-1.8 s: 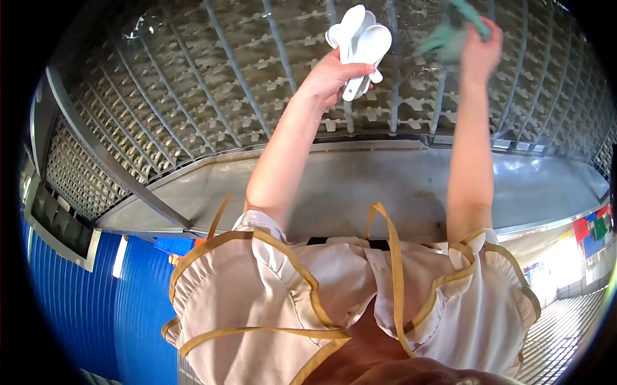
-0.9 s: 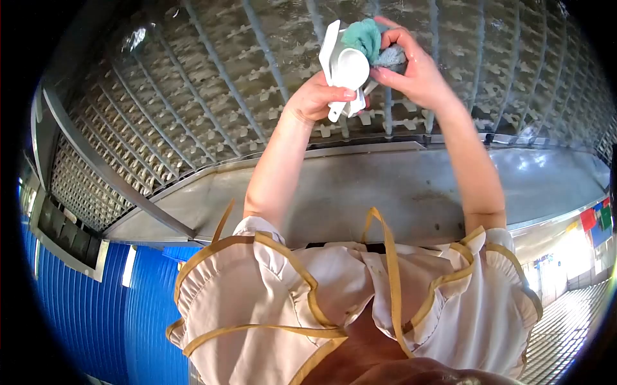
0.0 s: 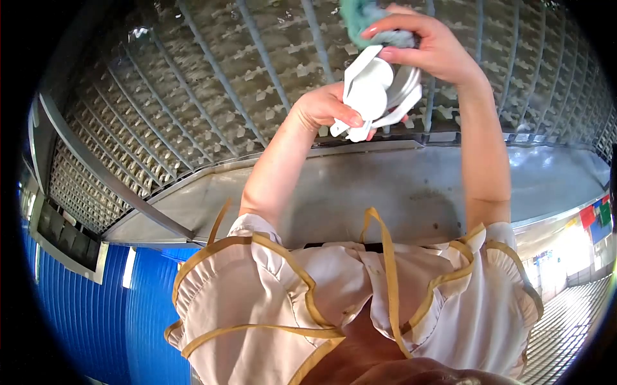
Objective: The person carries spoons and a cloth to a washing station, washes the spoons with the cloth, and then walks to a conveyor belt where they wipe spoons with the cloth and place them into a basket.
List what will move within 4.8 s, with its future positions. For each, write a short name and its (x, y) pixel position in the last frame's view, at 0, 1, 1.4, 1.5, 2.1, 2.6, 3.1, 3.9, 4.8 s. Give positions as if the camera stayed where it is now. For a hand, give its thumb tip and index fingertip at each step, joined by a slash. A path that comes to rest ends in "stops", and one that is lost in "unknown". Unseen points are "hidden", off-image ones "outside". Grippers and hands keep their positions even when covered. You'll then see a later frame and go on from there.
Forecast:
bunch of white spoons: (374, 92) (339, 50) (339, 41) (340, 39) (329, 40) (334, 39) (333, 55) (344, 51) (282, 76)
green-grey cloth: (374, 24) (397, 33) (471, 17) (408, 26) (371, 38) (443, 6) (345, 18) (366, 46) (405, 87)
left hand: (359, 124)/(379, 109) (357, 69)/(348, 50) (366, 58)/(350, 38) (366, 55)/(350, 36) (355, 62)/(350, 47) (357, 53)/(351, 44) (354, 68)/(348, 50) (368, 86)/(365, 62) (288, 73)/(300, 57)
right hand: (390, 42)/(379, 25) (388, 32)/(401, 22) (458, 25)/(472, 22) (410, 37)/(415, 24) (355, 35)/(364, 23) (436, 7)/outside (351, 21)/(359, 9) (369, 65)/(374, 53) (405, 59)/(407, 57)

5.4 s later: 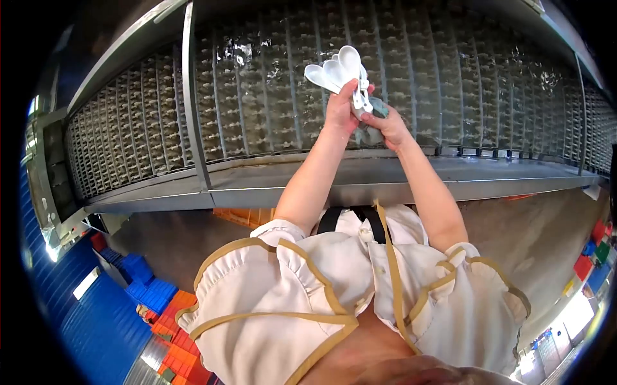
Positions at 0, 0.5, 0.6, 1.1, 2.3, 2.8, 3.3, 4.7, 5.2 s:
bunch of white spoons: (340, 75) (315, 76) (310, 79) (333, 111) (367, 87) (369, 95) (391, 111) (385, 96) (375, 94)
green-grey cloth: (376, 109) (353, 139) (355, 142) (376, 133) (401, 97) (410, 94) (449, 100) (433, 69) (419, 82)
left hand: (353, 83)/(358, 74) (325, 84)/(329, 78) (323, 85)/(326, 79) (330, 124)/(335, 115) (384, 111)/(374, 88) (384, 113)/(369, 97) (385, 113)/(378, 93) (398, 109)/(385, 93) (387, 108)/(378, 101)
right hand: (365, 117)/(363, 105) (345, 150)/(346, 129) (345, 151)/(346, 132) (385, 148)/(382, 146) (390, 95)/(393, 86) (418, 99)/(423, 81) (432, 107)/(434, 103) (400, 79)/(395, 70) (424, 76)/(437, 65)

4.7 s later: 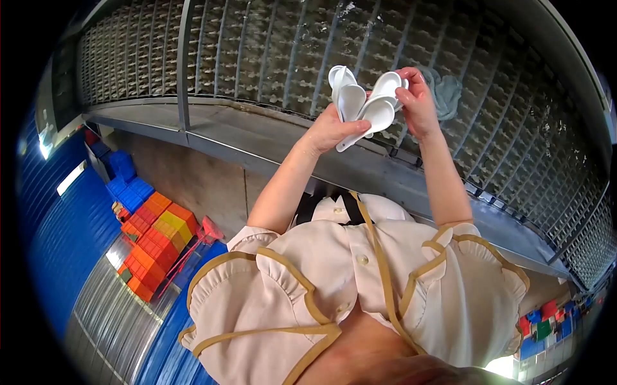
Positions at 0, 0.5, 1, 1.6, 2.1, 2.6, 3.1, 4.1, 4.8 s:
bunch of white spoons: (364, 102) (354, 95) (341, 99) (337, 77) (332, 99) (239, 128) (184, 238) (232, 248) (166, 230)
green-grey cloth: (442, 93) (435, 92) (413, 96) (341, 107) (293, 147) (233, 170) (179, 213) (152, 172) (131, 166)
left hand: (370, 124)/(370, 97) (359, 118)/(357, 103) (353, 109)/(351, 102) (368, 78)/(371, 63) (320, 95)/(332, 82) (244, 123)/(254, 111) (188, 241)/(183, 234) (232, 244)/(232, 240) (164, 227)/(164, 227)
right hand: (394, 88)/(394, 75) (443, 88)/(466, 83) (417, 115)/(417, 95) (351, 89)/(348, 78) (286, 144)/(295, 134) (230, 133)/(233, 137) (173, 193)/(170, 189) (150, 163)/(154, 162) (133, 160)/(134, 160)

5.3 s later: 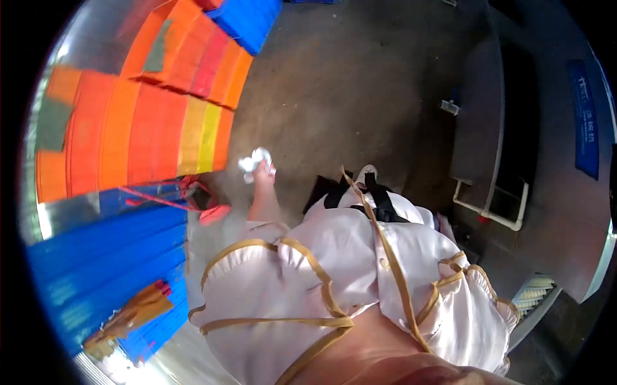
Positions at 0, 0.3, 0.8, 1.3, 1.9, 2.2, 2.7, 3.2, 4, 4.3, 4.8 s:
bunch of white spoons: (256, 164) (261, 88) outside outside outside outside outside hidden hidden hidden hidden
green-grey cloth: (438, 178) (441, 83) (450, 19) outside outside outside outside outside hidden hidden hidden
left hand: (264, 162)/(262, 160) (281, 172)/(282, 173) outside outside outside outside outside unknown
right hand: (436, 211)/(434, 214) (436, 75)/(440, 78) (436, 51)/(439, 62) outside outside outside outside outside unknown

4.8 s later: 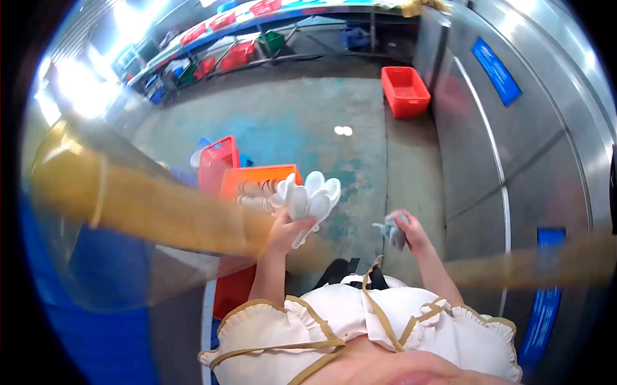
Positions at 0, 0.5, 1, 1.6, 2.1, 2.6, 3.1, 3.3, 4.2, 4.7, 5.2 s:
bunch of white spoons: (308, 201) (219, 156) (261, 84) (266, 47) (278, 21) (283, 9) stops
green-grey cloth: (393, 231) (403, 163) (374, 83) (343, 55) (332, 28) (324, 9) (323, 17) (317, 13) outside (373, 5) (383, 7)
left hand: (309, 219)/(305, 204) (232, 152)/(227, 154) (268, 78)/(264, 82) (269, 42)/(269, 46) (279, 19)/(279, 21) (285, 8)/(285, 9) (287, 7)/(286, 9) (288, 9)/(284, 8) outside (373, 6)/(374, 8) (381, 8)/(382, 8)
right hand: (394, 215)/(390, 214) (394, 155)/(401, 156) (367, 80)/(372, 82) (337, 53)/(342, 55) (370, 63)/(374, 65) (324, 5)/(325, 7) (326, 13)/(328, 16) (321, 9)/(322, 11) outside outside/(376, 0) (391, 5)/(389, 5)

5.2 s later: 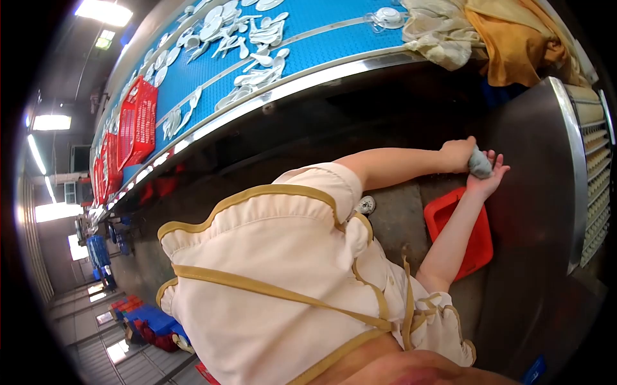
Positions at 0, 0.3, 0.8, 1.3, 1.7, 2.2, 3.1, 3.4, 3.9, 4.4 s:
green-grey cloth: (479, 163) (385, 156) (207, 170) (150, 174) (168, 153) (196, 86) (150, 108) (146, 112) (149, 113) (149, 120)
white soup spoon: (197, 94) (197, 94) (197, 94) (197, 94) (197, 94) (196, 94) (149, 112) (142, 113) stops
left hand: (471, 171)/(469, 148) (384, 153)/(381, 147) (195, 168)/(195, 172) (150, 198)/(152, 198) (160, 148)/(163, 145) (200, 98)/(204, 99) (150, 124)/(153, 129) (144, 126)/(147, 129) stops
right hand: (508, 167)/(499, 154) (405, 153)/(402, 148) (217, 163)/(217, 150) (149, 149)/(148, 147) (168, 151)/(165, 143) (198, 91)/(194, 84) (149, 111)/(147, 108) (146, 114)/(144, 112) (147, 118)/(145, 114) (145, 123)/(147, 122)

